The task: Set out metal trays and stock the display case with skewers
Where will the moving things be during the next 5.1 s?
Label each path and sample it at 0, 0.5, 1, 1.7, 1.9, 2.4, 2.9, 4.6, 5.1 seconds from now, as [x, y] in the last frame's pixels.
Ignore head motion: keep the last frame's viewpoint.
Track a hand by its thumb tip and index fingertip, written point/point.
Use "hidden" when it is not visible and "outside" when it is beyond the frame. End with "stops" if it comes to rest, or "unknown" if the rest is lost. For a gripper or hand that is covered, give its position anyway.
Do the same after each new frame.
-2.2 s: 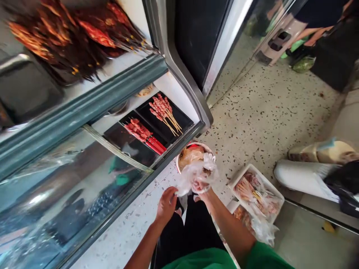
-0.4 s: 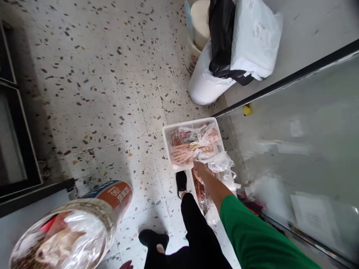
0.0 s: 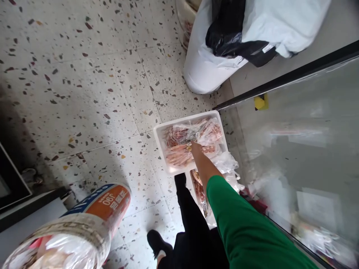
translucent plastic skewer bag: [190, 135] [180, 148] [158, 180] hidden hidden hidden hidden hidden hidden
bunch of raw meat skewers: [182, 135] [172, 147] [149, 178] hidden hidden hidden hidden hidden hidden

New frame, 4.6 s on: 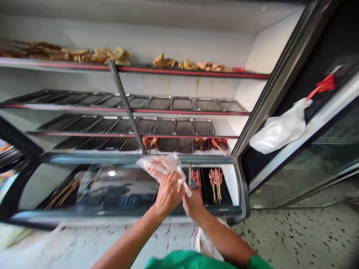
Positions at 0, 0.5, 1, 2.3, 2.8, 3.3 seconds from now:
translucent plastic skewer bag: [164, 165] [168, 172] [170, 176] [159, 181] [168, 177] [154, 180]
bunch of raw meat skewers: [159, 167] [164, 174] [167, 177] [156, 185] [167, 178] [160, 178]
left hand: [180, 183]/[182, 178] [182, 188]/[184, 190] [177, 189]/[178, 190] [174, 194]/[171, 195] [148, 199]/[148, 190] [132, 191]/[132, 187]

